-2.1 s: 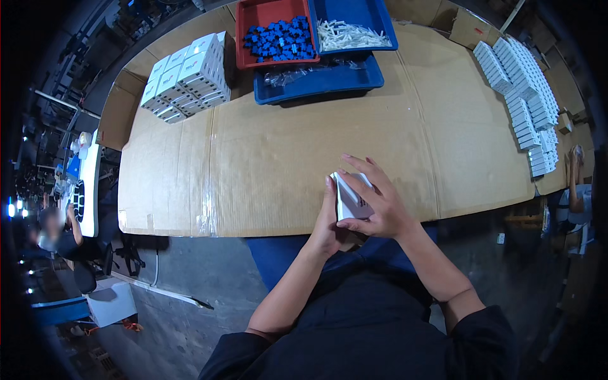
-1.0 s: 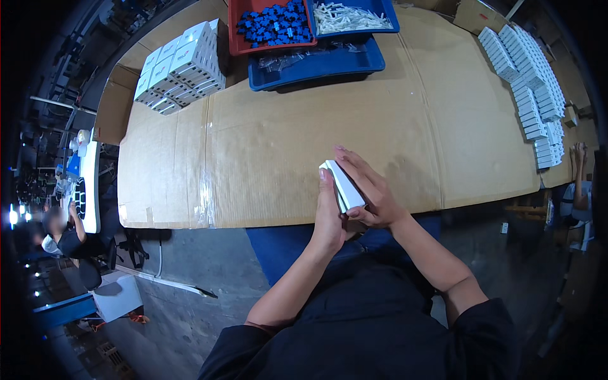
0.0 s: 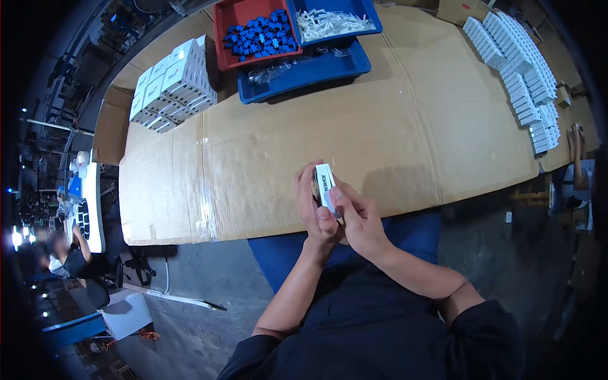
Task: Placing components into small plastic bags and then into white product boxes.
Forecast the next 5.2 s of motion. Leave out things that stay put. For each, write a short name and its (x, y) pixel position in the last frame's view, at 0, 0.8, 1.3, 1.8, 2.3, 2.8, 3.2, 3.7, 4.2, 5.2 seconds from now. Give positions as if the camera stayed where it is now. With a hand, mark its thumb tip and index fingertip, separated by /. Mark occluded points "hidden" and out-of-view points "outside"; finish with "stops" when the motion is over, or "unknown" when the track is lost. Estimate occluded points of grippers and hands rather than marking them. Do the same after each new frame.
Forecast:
white plastic box base: (325, 188) (314, 171) (338, 198) (311, 166) (312, 167) (306, 149) stops
white plastic box lid: (333, 185) (327, 174) (351, 201) (360, 145) (358, 163) (358, 140) stops
small clear plastic bag: hidden hidden hidden hidden hidden hidden hidden (353, 86) (358, 150) (376, 143)
left hand: (325, 207)/(316, 163) (311, 188)/(320, 162) (322, 177)/(361, 175) (294, 165)/(299, 147) (324, 202)/(318, 179) (332, 184)/(312, 161) (331, 185)/(311, 162) (321, 180)/(302, 156) (344, 146)/(351, 150) (281, 157)/(297, 164)
right hand: (333, 192)/(324, 174) (338, 197)/(337, 166) (345, 228)/(341, 172) (356, 150)/(367, 129) (356, 196)/(360, 168) (339, 72)/(345, 69) (331, 65)/(347, 66) (370, 90)/(366, 86) (373, 145)/(366, 146) (401, 129)/(395, 132)

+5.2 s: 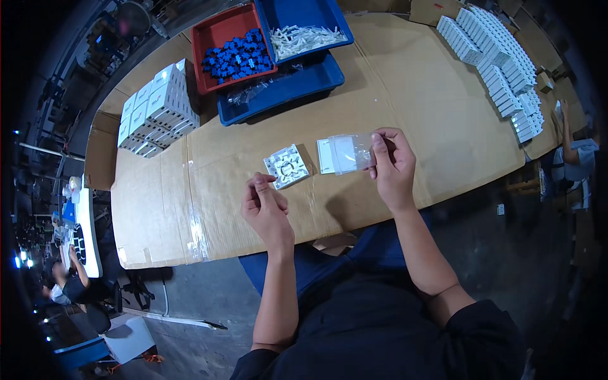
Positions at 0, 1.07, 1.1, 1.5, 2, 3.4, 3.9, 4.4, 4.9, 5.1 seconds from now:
small clear plastic bag: (351, 153) (318, 160) (317, 163) (313, 167) (317, 166) (330, 178) (312, 201) (310, 187) (317, 174) (314, 170)
left hand: (259, 176)/(276, 181) (317, 177)/(316, 171) (318, 178)/(317, 172) (319, 184)/(320, 177) (311, 183)/(310, 182) (331, 195)/(322, 172) (303, 186)/(326, 191) (294, 168)/(328, 182) (304, 157)/(336, 171) (301, 151)/(334, 167)
right hand: (375, 137)/(370, 140) (327, 176)/(325, 166) (326, 177)/(324, 166) (323, 178)/(324, 171) (333, 173)/(330, 166) (331, 184)/(327, 185) (335, 77)/(331, 79) (336, 37)/(333, 39) (332, 41)/(329, 39) (329, 42)/(326, 40)

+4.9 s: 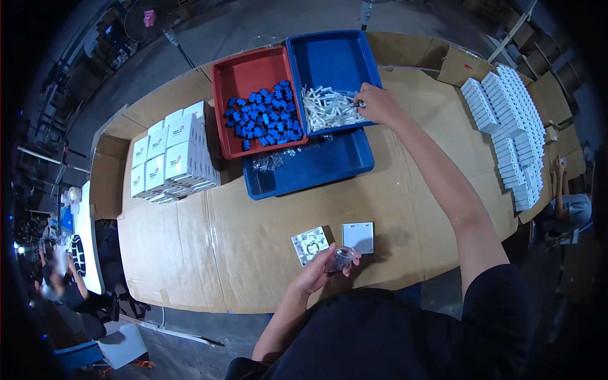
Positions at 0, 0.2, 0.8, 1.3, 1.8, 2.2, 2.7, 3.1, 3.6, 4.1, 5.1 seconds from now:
small clear plastic bag: (340, 258) (339, 257) (327, 255) (336, 229) (332, 241) (324, 240) (330, 254) (336, 256) (321, 231) (329, 242) (326, 242)
small metal screw: hidden hidden hidden (364, 181) (331, 230) hidden hidden hidden hidden hidden hidden
white plastic wall anchor: hidden hidden hidden hidden hidden hidden hidden hidden (356, 182) (328, 228) (324, 227)
left hand: (330, 242)/(356, 255) (329, 240)/(356, 254) (309, 236)/(341, 242) (314, 209)/(349, 211) (313, 217)/(342, 221) (309, 216)/(337, 218) (314, 236)/(345, 241) (323, 242)/(350, 243) (298, 217)/(332, 210) (308, 223)/(340, 219) (312, 223)/(332, 223)
right hand: (362, 108)/(358, 104) (358, 107)/(356, 104) (361, 98)/(362, 94) (371, 177)/(365, 171) (338, 227)/(332, 224) (315, 237)/(320, 233) (351, 136)/(347, 130) (345, 114)/(344, 108) (364, 175)/(362, 168) (337, 229)/(330, 226) (322, 239)/(321, 236)

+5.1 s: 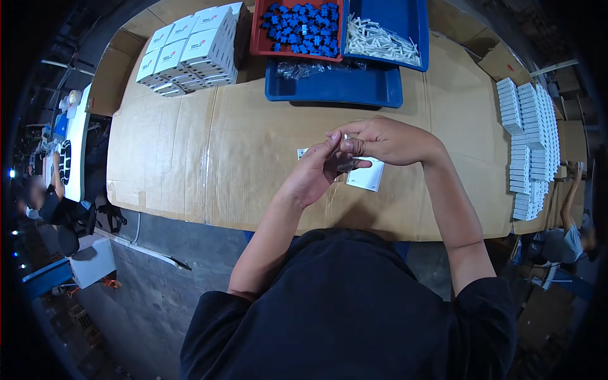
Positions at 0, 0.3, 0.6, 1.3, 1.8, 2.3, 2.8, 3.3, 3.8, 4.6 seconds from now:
small clear plastic bag: (341, 158) (341, 161) (343, 159) (337, 173) (336, 169) (336, 163) (335, 163) (333, 163) (334, 162) (333, 167)
small metal screw: hidden hidden hidden hidden (415, 42) (368, 121) (346, 143) (340, 148) hidden hidden
left hand: (331, 134)/(351, 141) (331, 140)/(353, 145) (331, 138)/(354, 145) (325, 153)/(352, 161) (322, 149)/(348, 158) (324, 141)/(352, 149) (319, 140)/(348, 148) (321, 140)/(348, 150) (320, 139)/(346, 146) (320, 147)/(347, 155)
right hand: (342, 148)/(337, 150) (339, 152)/(333, 150) (342, 149)/(334, 152) (396, 54)/(398, 54) (424, 43)/(419, 44) (373, 118)/(369, 116) (352, 143)/(347, 138) (348, 149)/(342, 144) (338, 148)/(329, 152) (393, 66)/(390, 64)

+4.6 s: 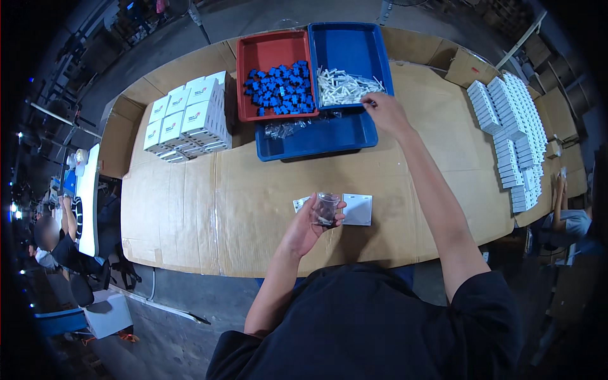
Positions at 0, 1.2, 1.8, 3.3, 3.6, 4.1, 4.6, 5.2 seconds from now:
white plastic wall anchor: hidden (356, 163) (334, 205) hidden hidden hidden hidden hidden
left hand: (311, 194)/(336, 197) (309, 186)/(338, 189) (322, 199)/(340, 198) (313, 192)/(327, 193) (317, 198)/(330, 197) (310, 193)/(332, 197) (310, 197)/(334, 198) (313, 192)/(340, 193)
right hand: (363, 107)/(360, 106) (366, 162)/(364, 158) (344, 207)/(335, 205) (334, 204)/(331, 196) (330, 219)/(342, 213) (350, 158)/(347, 157) (376, 98)/(377, 95) (405, 113)/(401, 111)

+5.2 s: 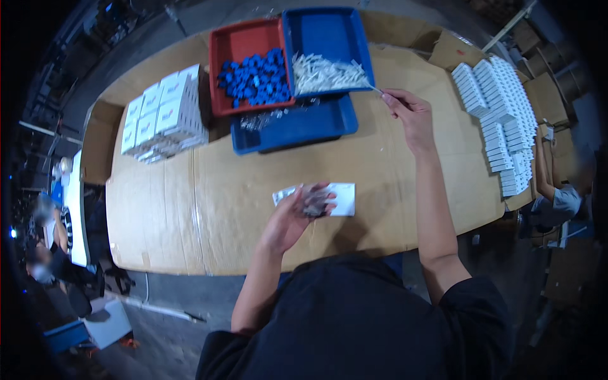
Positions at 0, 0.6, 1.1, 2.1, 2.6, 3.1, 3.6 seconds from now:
small clear plastic bag: (314, 200) (318, 199) (308, 200) (311, 187) stops
small metal screw: (376, 90) (318, 185) (305, 186) hidden hidden hidden hidden
left hand: (292, 185)/(321, 183) (302, 186)/(325, 185) (293, 184)/(316, 184) (298, 184)/(300, 179) (297, 184)/(298, 181) stops
right hand: (387, 98)/(382, 96) (329, 187)/(323, 180) (315, 196)/(312, 196) (319, 180)/(315, 173) (316, 180)/(313, 177) (315, 183)/(312, 178) (312, 183)/(308, 179)

